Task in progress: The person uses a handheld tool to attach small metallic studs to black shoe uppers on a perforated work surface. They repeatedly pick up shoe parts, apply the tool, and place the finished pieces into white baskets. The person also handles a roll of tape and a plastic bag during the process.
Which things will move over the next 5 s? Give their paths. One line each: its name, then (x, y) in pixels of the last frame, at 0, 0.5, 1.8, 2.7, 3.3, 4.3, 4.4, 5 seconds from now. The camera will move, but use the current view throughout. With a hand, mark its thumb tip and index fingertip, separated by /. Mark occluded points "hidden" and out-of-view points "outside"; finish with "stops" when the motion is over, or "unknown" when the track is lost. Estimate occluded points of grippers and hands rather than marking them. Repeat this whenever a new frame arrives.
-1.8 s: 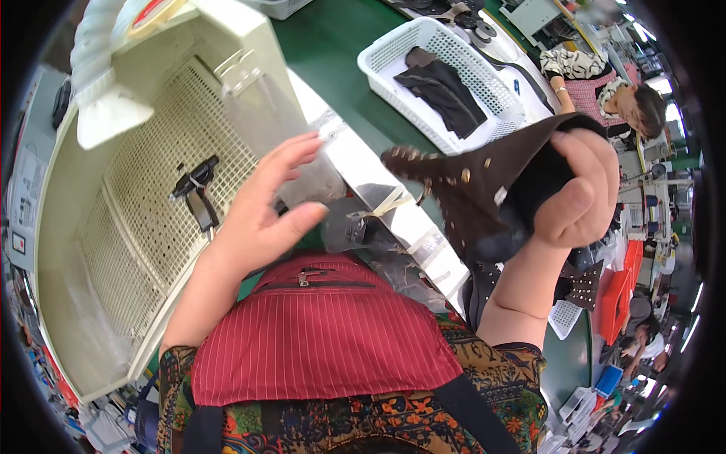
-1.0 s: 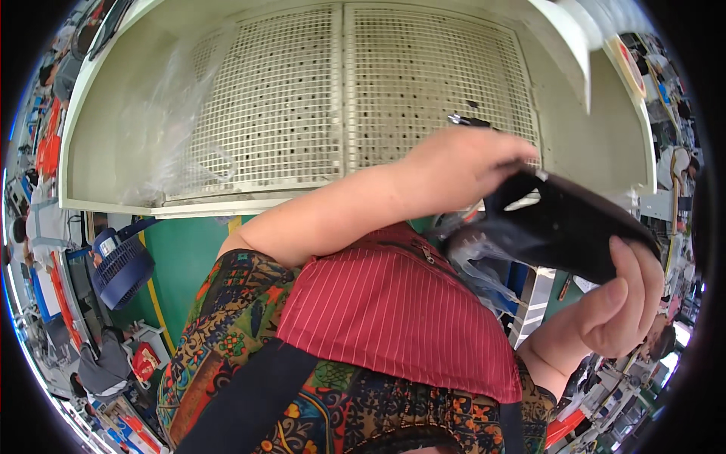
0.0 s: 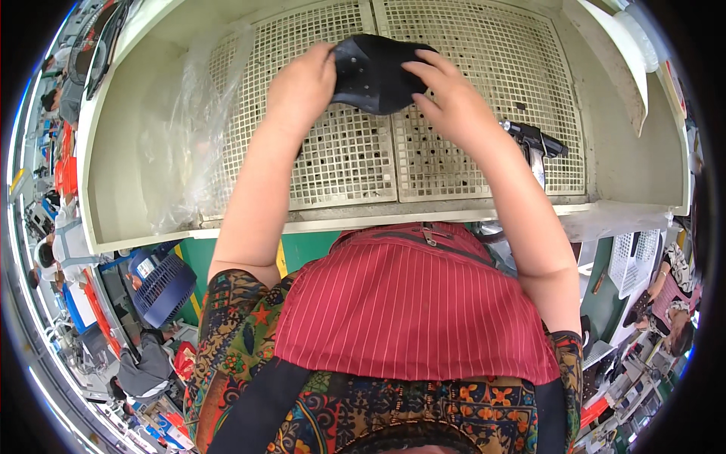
brown studded boot upper with black toe: (372, 75) (379, 92) (383, 104) (390, 107) (453, 100) (672, 296) (674, 290) (651, 193)
black spray gun: (533, 142) (537, 145) (487, 107) (518, 163) (555, 155) (612, 198) (612, 198) hidden
left hand: (332, 57)/(330, 48) (364, 71)/(357, 69) (375, 81)/(368, 83) (383, 81)/(376, 84) (412, 55)/(415, 47) (669, 245)/(663, 246) (672, 240)/(666, 241) (658, 129)/(648, 137)
right hand: (422, 95)/(413, 65) (543, 169)/(547, 166) (484, 146)/(492, 125) (520, 197)/(527, 167) (540, 174)/(547, 166) (577, 309)/(581, 300) (577, 312)/(581, 303) (566, 346)/(568, 341)

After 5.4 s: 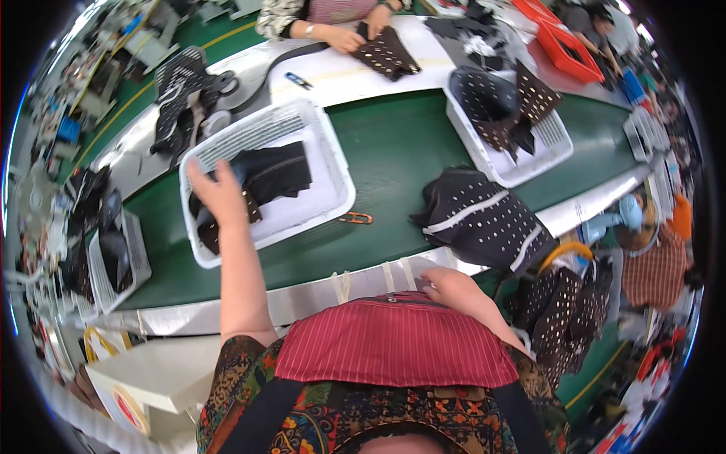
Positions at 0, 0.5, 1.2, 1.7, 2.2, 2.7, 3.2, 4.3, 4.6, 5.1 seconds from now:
brown studded boot upper with black toe: (225, 210) (209, 217) stops
white plastic basket: (268, 182) (256, 180) (226, 191) stops
white plastic basket: (508, 127) (508, 127) (508, 127) (508, 127) (508, 127) (508, 127) (508, 127) (510, 126) (523, 130) (527, 122)
stack of black studded pieces with white strips: (482, 220) (482, 220) (482, 220) (482, 220) (482, 220) (482, 220) (483, 220) (476, 225) (505, 219) (537, 213)
left hand: (228, 162)/(201, 160) (338, 189)/(343, 175) (307, 192)/(303, 171) (595, 414)/(647, 388) (608, 390)/(654, 381) (594, 375)/(644, 377) (566, 263)/(589, 199) (477, 152)/(455, 144) (470, 121)/(456, 127) (485, 125)/(480, 126)
right hand: (429, 289)/(426, 277) (423, 292)/(424, 285) (429, 298)/(429, 294) (450, 313)/(459, 310) (461, 313)/(463, 310) (462, 316)/(462, 312) (532, 222)/(542, 212) (512, 231)/(523, 219) (542, 223)/(547, 211) (569, 222)/(571, 211)

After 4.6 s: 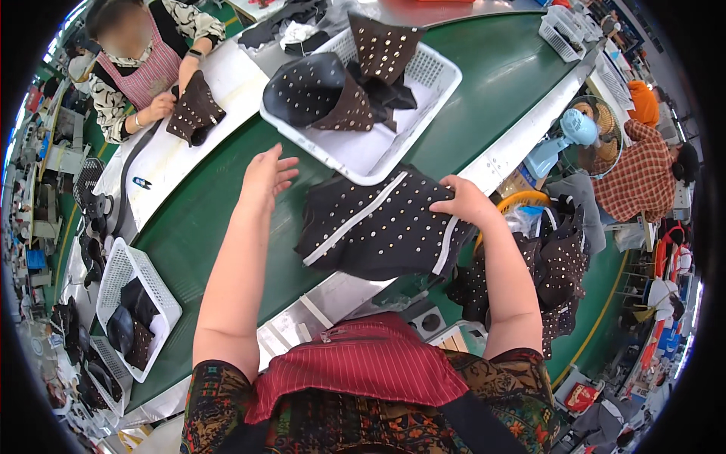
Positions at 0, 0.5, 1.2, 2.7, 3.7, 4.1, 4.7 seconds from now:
white plastic basket: (363, 108) (357, 98) (301, 179) (286, 133) stops
stack of black studded pieces with white strips: (383, 225) (421, 201) (466, 167) (402, 282) hidden hidden hidden
left hand: (279, 144)/(281, 152) (305, 133)/(305, 135) (260, 180)/(260, 184) (293, 427)/(300, 422) (334, 317)/(336, 285) (328, 317)/(330, 284) (386, 374)/(397, 361)
right hand: (435, 210)/(443, 187) (474, 193)/(477, 174) (506, 156)/(517, 151) (358, 300)/(357, 299) (443, 326)/(445, 323) (437, 351)/(449, 343) (437, 337)/(447, 324)

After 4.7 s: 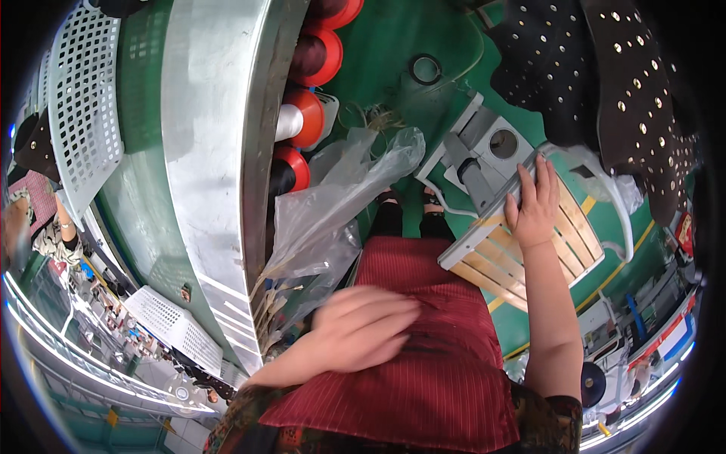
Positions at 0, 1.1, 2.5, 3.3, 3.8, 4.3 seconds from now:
roll of black tape: (425, 69) (425, 69) hidden hidden hidden (548, 78)
left hand: (403, 333)/(413, 312) (401, 117)/(396, 105) outside outside outside outside
right hand: (512, 194)/(521, 165) (519, 226)/(534, 195) (507, 191)/(518, 167) (489, 183)/(477, 168) (401, 222)/(408, 205) (580, 239)/(595, 174)

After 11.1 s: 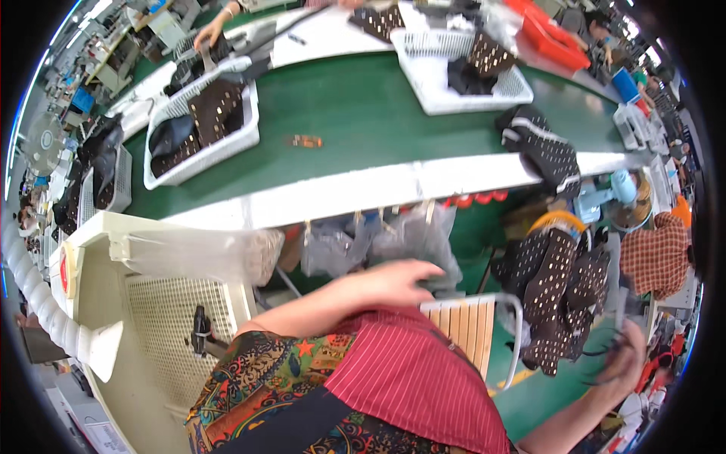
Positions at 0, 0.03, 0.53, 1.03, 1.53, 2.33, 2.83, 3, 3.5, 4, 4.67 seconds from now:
roll of black tape: (622, 312) (612, 309) (568, 213) (579, 213) (519, 170) (469, 163) (471, 158) (467, 152) (470, 147) (480, 154) (489, 161)
left hand: (415, 284)/(423, 262) (433, 298)/(449, 265) (458, 248)/(456, 265) (419, 175)/(419, 184) (378, 169)/(372, 174) (366, 185)/(358, 186) (362, 177)/(357, 177) (359, 170)/(353, 172) (336, 226)/(331, 230) (281, 320)/(283, 318) (351, 220)/(345, 224)
right hand: (637, 347)/(642, 325) (617, 338)/(625, 317) (585, 226)/(579, 213) (606, 209)/(601, 203) (517, 168)/(514, 166) (454, 182)/(449, 169) (453, 175)/(448, 166) (451, 169)/(447, 163) (467, 154)/(462, 142) (485, 151)/(480, 133) (472, 171)/(468, 160)

